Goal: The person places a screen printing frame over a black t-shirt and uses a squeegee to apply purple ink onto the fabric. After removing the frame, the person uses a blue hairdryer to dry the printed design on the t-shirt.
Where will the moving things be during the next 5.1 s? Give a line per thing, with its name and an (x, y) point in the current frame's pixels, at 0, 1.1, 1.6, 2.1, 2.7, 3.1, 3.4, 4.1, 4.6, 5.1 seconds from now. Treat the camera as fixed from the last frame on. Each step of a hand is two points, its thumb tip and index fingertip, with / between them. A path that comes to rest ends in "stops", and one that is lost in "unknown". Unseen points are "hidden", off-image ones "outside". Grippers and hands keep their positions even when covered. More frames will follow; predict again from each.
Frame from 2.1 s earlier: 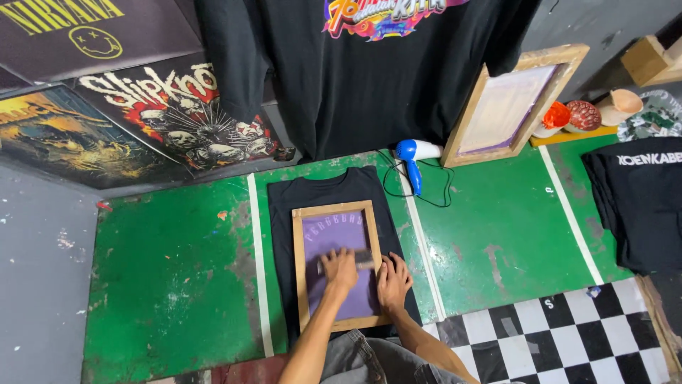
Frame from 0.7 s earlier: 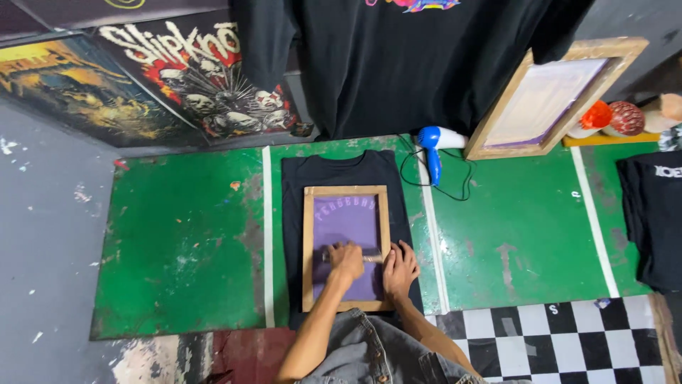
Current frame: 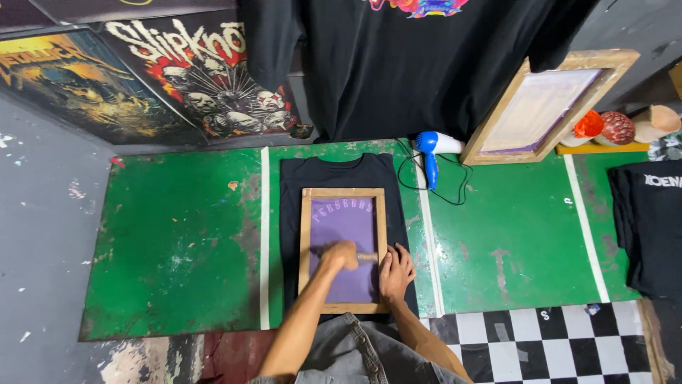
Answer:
squeegee with yellow blade: (350, 255) (347, 298) (334, 240) (344, 228) (343, 232) (343, 232) (343, 232) (341, 222) stops
left hand: (352, 265)/(348, 260) (351, 300)/(350, 291) (337, 245)/(341, 236) (343, 252)/(351, 218) (345, 305)/(335, 282) (326, 318)/(327, 309) stops
right hand: (389, 254)/(387, 247) (389, 257)/(386, 250) (389, 258)/(387, 250) (391, 257)/(388, 248) (391, 258)/(388, 249) (377, 272)/(386, 248) (374, 321)/(379, 304) (380, 314)/(381, 297) (377, 317)/(382, 298) (374, 299)/(380, 276)

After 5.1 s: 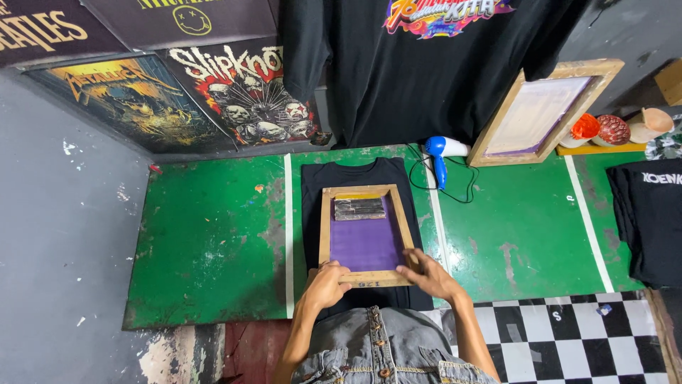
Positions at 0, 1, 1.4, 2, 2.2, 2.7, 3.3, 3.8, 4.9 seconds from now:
wooden printing frame with purple mesh: (365, 235) (360, 245) (362, 239) (363, 239) (364, 238) (423, 232) (530, 223) (544, 223) (547, 217)
squeegee with yellow blade: (359, 207) (357, 211) (357, 211) (359, 208) (360, 208) (412, 200) (520, 194) (535, 194) (536, 188)
left hand: (350, 286)/(350, 278) (343, 268)/(339, 265) (330, 238)/(315, 231) (330, 237)/(318, 230) (330, 237)/(318, 232) (382, 236)/(366, 234) (486, 227)/(469, 222) (501, 227)/(483, 221) (452, 175)/(438, 170)
right hand: (394, 269)/(398, 252) (387, 261)/(402, 244) (387, 244)/(402, 228) (389, 242)/(403, 226) (389, 237)/(404, 223) (445, 225)/(456, 207) (552, 225)/(560, 213) (567, 224)/(574, 214) (469, 188)/(464, 187)

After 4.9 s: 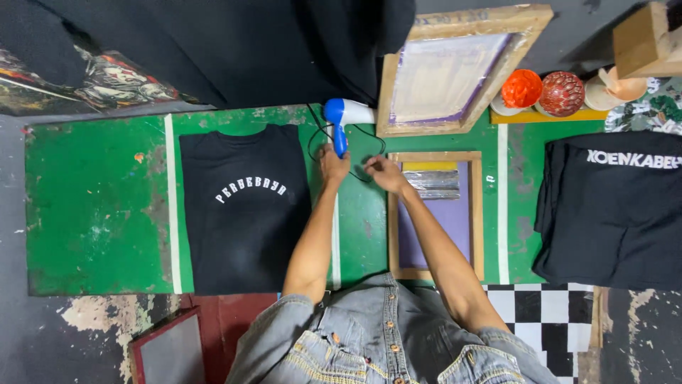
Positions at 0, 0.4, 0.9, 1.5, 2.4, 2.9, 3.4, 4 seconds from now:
blue and white hairdryer: (340, 117) (334, 123) (325, 140) (270, 250) (215, 293) (184, 261) (155, 228) (191, 233)
left hand: (346, 154)/(334, 147) (339, 162)/(337, 157) (334, 188)/(331, 171) (281, 254)/(291, 257) (227, 295)/(233, 293) (201, 263)/(208, 264) (176, 232)/(177, 236) (209, 238)/(208, 244)
right hand: (365, 169)/(364, 166) (344, 156)/(355, 149) (322, 169)/(330, 158) (302, 214)/(291, 219) (335, 276)/(337, 283) (315, 237)/(310, 241) (362, 234)/(372, 239) (250, 207)/(257, 194)

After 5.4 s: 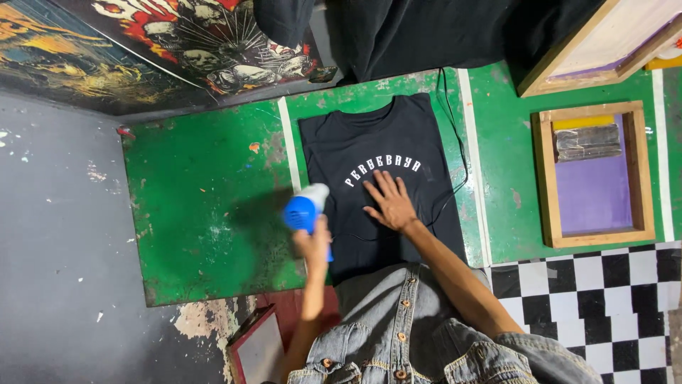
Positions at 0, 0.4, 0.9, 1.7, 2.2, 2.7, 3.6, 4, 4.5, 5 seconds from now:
blue and white hairdryer: (305, 214) (420, 221) (270, 208) (393, 204) (279, 208) (432, 215) (320, 193) (439, 200) (258, 207) (476, 210)
left hand: (321, 220)/(323, 228) (402, 226)/(395, 236) (286, 210)/(289, 222) (405, 215)/(396, 231) (297, 209)/(298, 214) (442, 230)/(427, 241) (339, 197)/(341, 213) (445, 219)/(431, 227) (281, 208)/(281, 218) (470, 228)/(453, 234)
right hand: (364, 209)/(365, 182) (341, 218)/(336, 191) (396, 193)/(401, 168) (356, 201)/(352, 180) (408, 183)/(421, 160) (334, 220)/(330, 195) (380, 183)/(391, 159) (359, 194)/(348, 176) (407, 183)/(412, 160) (333, 215)/(328, 190)

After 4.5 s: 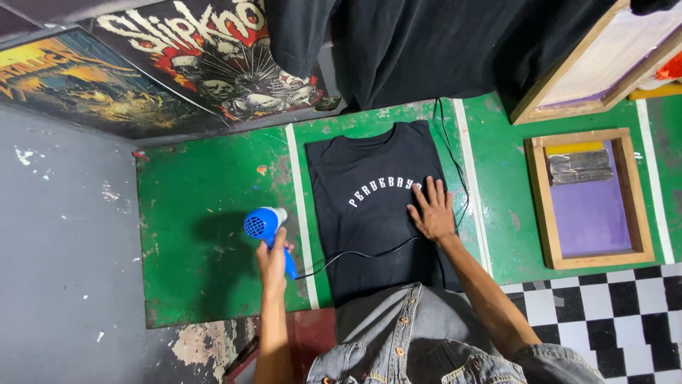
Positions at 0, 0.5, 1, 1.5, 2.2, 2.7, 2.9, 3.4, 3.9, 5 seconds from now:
blue and white hairdryer: (264, 227) (474, 231) (333, 201) (362, 214) (282, 221) (428, 218) (417, 215) (279, 213) (483, 240) (398, 206)
left hand: (286, 229)/(286, 239) (469, 249)/(453, 255) (347, 209)/(347, 219) (379, 224)/(377, 229) (301, 222)/(301, 229) (434, 236)/(421, 241) (423, 227)/(415, 238) (300, 213)/(301, 222) (477, 258)/(461, 260) (407, 221)/(395, 219)
right hand: (407, 207)/(412, 185) (336, 237)/(332, 212) (396, 199)/(405, 176) (354, 226)/(355, 198) (398, 207)/(407, 182) (344, 229)/(343, 202) (368, 215)/(365, 191) (417, 200)/(425, 177) (343, 228)/(340, 204) (358, 225)/(359, 201)

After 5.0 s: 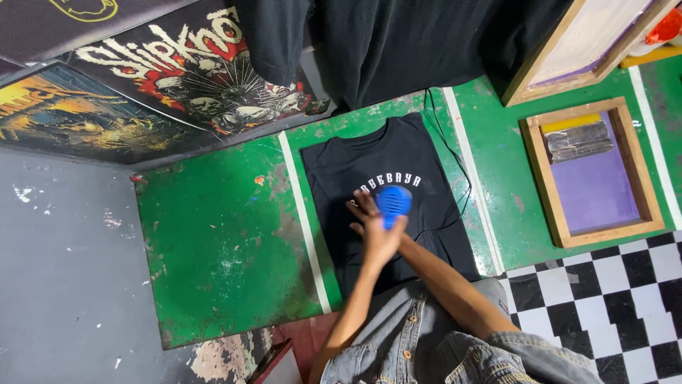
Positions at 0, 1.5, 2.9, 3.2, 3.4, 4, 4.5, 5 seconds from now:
blue and white hairdryer: (392, 205) (495, 225) (484, 197) (364, 204) (310, 235) (470, 207) (392, 204) (332, 227)
left hand: (402, 219)/(391, 218) (491, 244)/(468, 250) (481, 218)/(468, 227) (380, 211)/(379, 215) (326, 235)/(331, 241) (464, 227)/(456, 236) (406, 215)/(402, 223) (353, 231)/(350, 232)
right hand: (355, 227)/(355, 202) (356, 249)/(350, 223) (368, 223)/(362, 200) (407, 205)/(410, 181) (427, 203)/(433, 178) (365, 221)/(363, 199) (415, 213)/(412, 190) (397, 207)/(397, 182)

